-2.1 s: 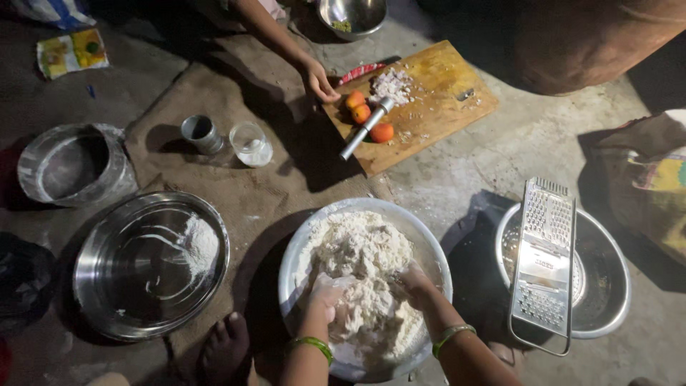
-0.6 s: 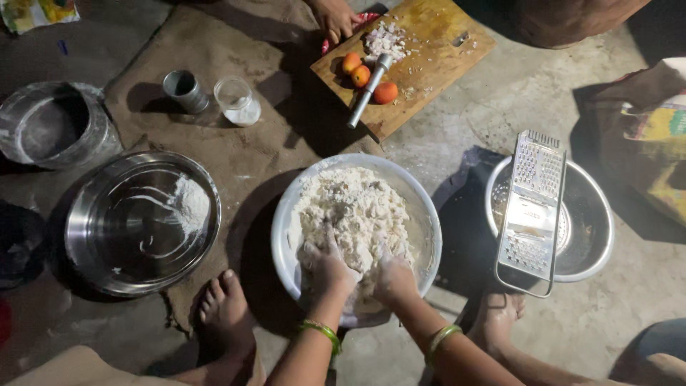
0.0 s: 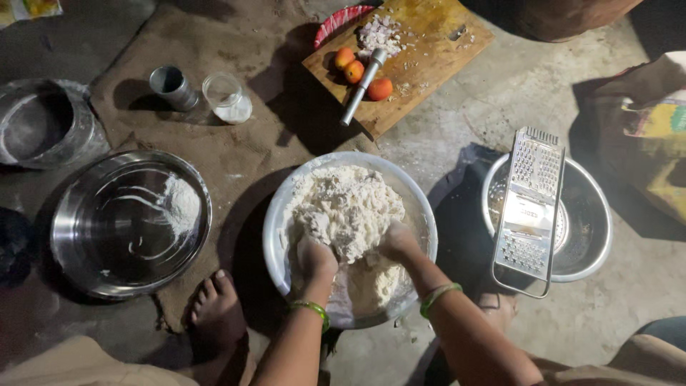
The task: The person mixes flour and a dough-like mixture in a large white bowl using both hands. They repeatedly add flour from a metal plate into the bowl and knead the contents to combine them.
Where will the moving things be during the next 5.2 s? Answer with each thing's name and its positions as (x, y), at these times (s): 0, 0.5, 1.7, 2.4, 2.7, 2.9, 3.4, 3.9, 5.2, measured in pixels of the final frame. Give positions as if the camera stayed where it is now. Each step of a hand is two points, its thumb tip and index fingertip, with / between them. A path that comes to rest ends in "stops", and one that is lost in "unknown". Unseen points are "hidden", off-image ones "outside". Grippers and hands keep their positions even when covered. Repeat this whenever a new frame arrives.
crumbly flour dough: (349, 214) (354, 225) (353, 223) (353, 228) (350, 228) (355, 232) (352, 231) (356, 215) (356, 225)
left hand: (318, 231)/(317, 234) (343, 226)/(342, 226) (346, 280)/(347, 275) (323, 242)/(299, 229) (313, 205)/(292, 210) (322, 212)/(316, 210) (347, 220)/(339, 223) (351, 218)/(335, 213) (352, 246)/(342, 245)
right hand: (377, 245)/(383, 233) (392, 226)/(386, 217) (406, 227)/(405, 221) (393, 249)/(400, 237) (384, 250)/(388, 232) (384, 241)/(383, 228) (373, 239)/(377, 225) (374, 223)/(385, 205) (371, 255)/(374, 247)

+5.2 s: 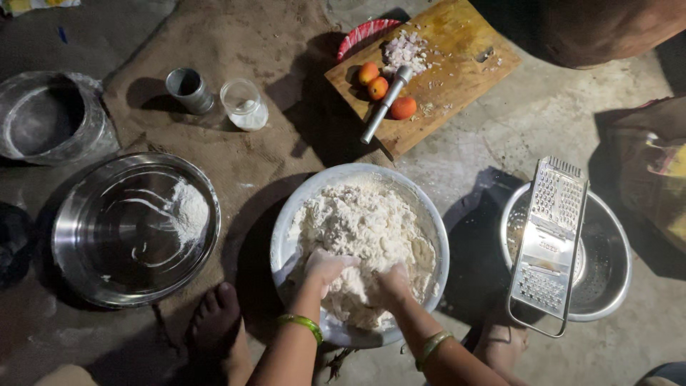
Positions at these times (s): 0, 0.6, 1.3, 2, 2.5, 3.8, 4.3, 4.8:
crumbly flour dough: (359, 241) (359, 228) (357, 242) (364, 256) (357, 253) (357, 238) stops
left hand: (355, 263)/(344, 261) (346, 251)/(342, 251) (350, 219)/(350, 227) (327, 210)/(321, 225) (334, 237)/(330, 234) (352, 276)/(340, 249) (337, 269)/(327, 264) (337, 248)/(328, 241)
right hand: (373, 272)/(376, 264) (380, 249)/(384, 246) (388, 238)/(382, 223) (392, 218)/(385, 219) (383, 229)/(382, 223) (373, 281)/(382, 250) (375, 277)/(376, 259) (385, 248)/(384, 238)

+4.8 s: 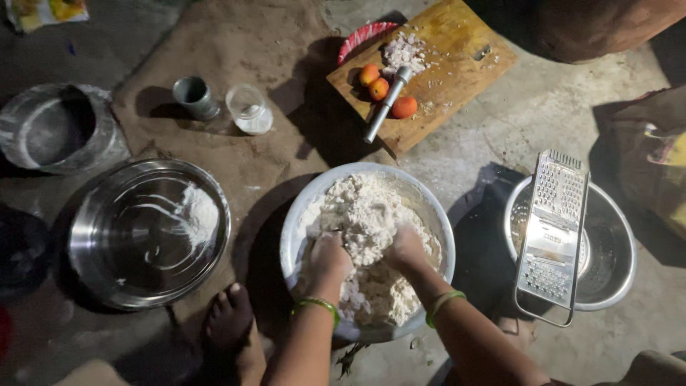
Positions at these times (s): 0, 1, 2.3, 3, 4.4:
left hand: (343, 243)/(334, 236) (349, 288)/(347, 253) (356, 252)/(348, 243) (343, 273)/(334, 259) (351, 247)/(346, 237)
right hand: (391, 243)/(390, 232) (398, 285)/(401, 278) (390, 257)/(400, 239) (395, 280)/(397, 273) (391, 242)/(395, 231)

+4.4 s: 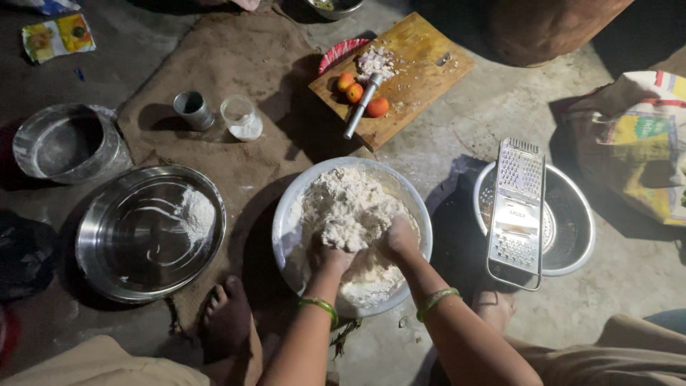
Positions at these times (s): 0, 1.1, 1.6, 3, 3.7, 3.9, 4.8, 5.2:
crumbly flour dough: (352, 220) (359, 216) (358, 209) (362, 245) (359, 225) (355, 227) (367, 226) (373, 231)
left hand: (344, 240)/(339, 231) (335, 245)/(337, 230) (348, 240)/(339, 229) (314, 184)/(311, 195) (337, 204)/(329, 209) (349, 198)/(345, 207) (361, 265)/(345, 248) (245, 293)/(235, 283)
right hand: (382, 232)/(385, 221) (390, 244)/(390, 244) (388, 240)/(395, 222) (357, 204)/(343, 189) (363, 219)/(359, 216) (366, 220)/(367, 212) (338, 242)/(333, 234) (304, 249)/(303, 241)

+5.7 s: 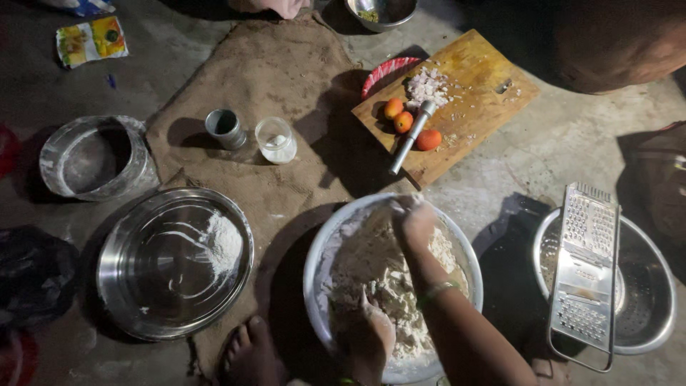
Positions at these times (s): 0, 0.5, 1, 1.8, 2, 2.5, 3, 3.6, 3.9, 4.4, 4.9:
crumbly flour dough: (388, 289) (385, 284) (377, 277) (382, 279) (383, 280) (380, 282) (380, 278) (380, 287) (378, 276) (383, 280) (384, 280)
left hand: (256, 320)/(241, 322) (253, 319)/(237, 322) (248, 319)/(234, 320) (369, 318)/(363, 312) (374, 319)/(366, 317) (365, 309)/(357, 313) (376, 294)/(341, 254) (359, 252)/(354, 249) (354, 252)/(348, 244) (360, 241)/(353, 241) (390, 313)/(378, 262)
right hand: (397, 208)/(395, 200) (387, 234)/(393, 240) (405, 240)/(414, 244) (427, 223)/(430, 230) (429, 236)/(433, 243) (422, 236)/(421, 236) (418, 267)/(425, 247) (403, 255)/(404, 233) (388, 253)/(387, 240) (391, 252)/(398, 241) (404, 322)/(404, 289)

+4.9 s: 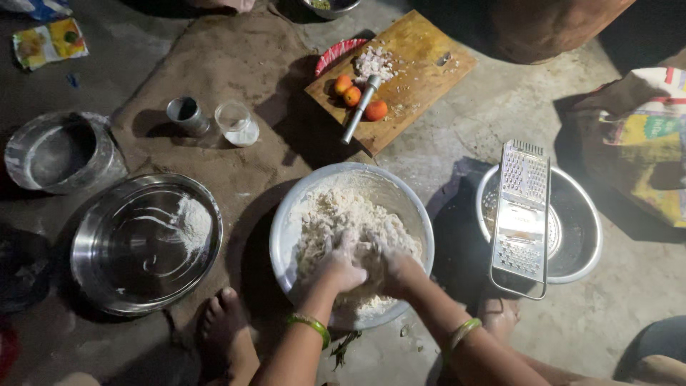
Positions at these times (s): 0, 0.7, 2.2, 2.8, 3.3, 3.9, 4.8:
crumbly flour dough: (349, 244) (350, 243) (355, 239) stops
left hand: (356, 273)/(344, 229) (333, 255)/(331, 227) (324, 286)/(326, 243) (325, 264)/(325, 242) (348, 258)/(331, 231) (353, 281)/(318, 256) (342, 259)/(341, 258)
right hand: (369, 280)/(369, 251) (376, 251)/(370, 239) (392, 286)/(389, 276) (389, 260)/(385, 250) (391, 257)/(393, 254) (393, 274)/(399, 265) (381, 248)/(383, 242)

